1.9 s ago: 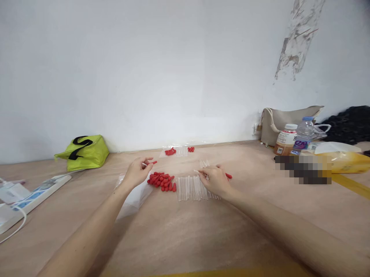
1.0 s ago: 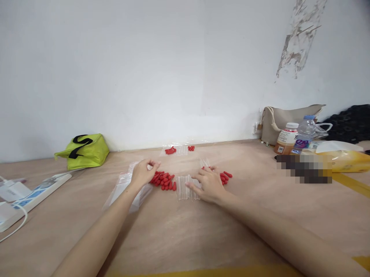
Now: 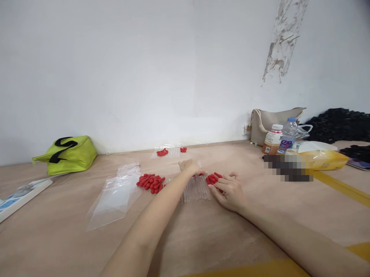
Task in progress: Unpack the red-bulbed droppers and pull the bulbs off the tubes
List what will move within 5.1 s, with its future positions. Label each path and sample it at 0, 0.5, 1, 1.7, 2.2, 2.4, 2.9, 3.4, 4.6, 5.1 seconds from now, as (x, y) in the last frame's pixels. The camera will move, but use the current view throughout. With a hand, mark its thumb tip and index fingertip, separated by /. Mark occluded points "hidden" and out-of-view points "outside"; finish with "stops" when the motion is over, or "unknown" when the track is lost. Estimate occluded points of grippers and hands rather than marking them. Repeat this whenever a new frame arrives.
red rubber bulb: (196, 174) (173, 179) (168, 201) (172, 208) (156, 202) (139, 181) (147, 167) (143, 177) hidden hidden
clear dropper tube: (189, 168) (184, 171) (180, 200) (181, 206) (193, 198) (189, 187) (184, 182) hidden hidden hidden
left hand: (205, 170)/(198, 170) (173, 179)/(171, 180) (167, 202)/(167, 200) (171, 207)/(170, 211) (155, 202)/(160, 203) (138, 184)/(142, 179) (146, 166)/(143, 163) (152, 175)/(148, 176) (164, 174)/(163, 176) (195, 163)/(195, 160)
right hand: (213, 184)/(217, 193) (211, 186)/(211, 174) (185, 197)/(181, 195) (187, 203)/(186, 205) (192, 197)/(191, 199) (194, 188)/(192, 188) (184, 178)/(184, 182) (175, 193)/(180, 189) (182, 206)/(184, 185) (215, 187)/(216, 192)

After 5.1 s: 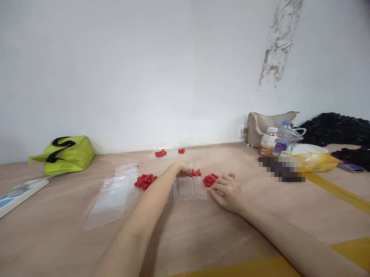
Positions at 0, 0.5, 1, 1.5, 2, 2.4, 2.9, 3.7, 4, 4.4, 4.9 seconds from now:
red rubber bulb: (191, 173) (175, 165) (174, 194) (176, 205) (139, 171) (129, 174) (142, 171) hidden hidden hidden hidden
clear dropper tube: (191, 165) (179, 155) (183, 194) (183, 204) (189, 178) (179, 185) hidden hidden hidden hidden hidden
red-bulbed dropper: (194, 170) (194, 170) (194, 170) (194, 170) (194, 170) (194, 170) (194, 170) (194, 170) (187, 165) (177, 158) (170, 200)
left hand: (193, 164)/(192, 162) (179, 161)/(178, 159) (169, 198)/(172, 198) (173, 203)/(173, 206) (138, 176)/(141, 169) (131, 176)/(125, 175) (143, 172)/(141, 172) (186, 172)/(183, 173) unknown
right hand: (211, 188)/(212, 192) (213, 187)/(213, 191) (186, 194)/(182, 190) (190, 201)/(189, 203) (196, 181)/(190, 180) (178, 183)/(179, 187) (170, 191)/(177, 186) (208, 187)/(209, 192) (210, 184)/(211, 190) (211, 185)/(209, 181) (185, 201)/(183, 191)

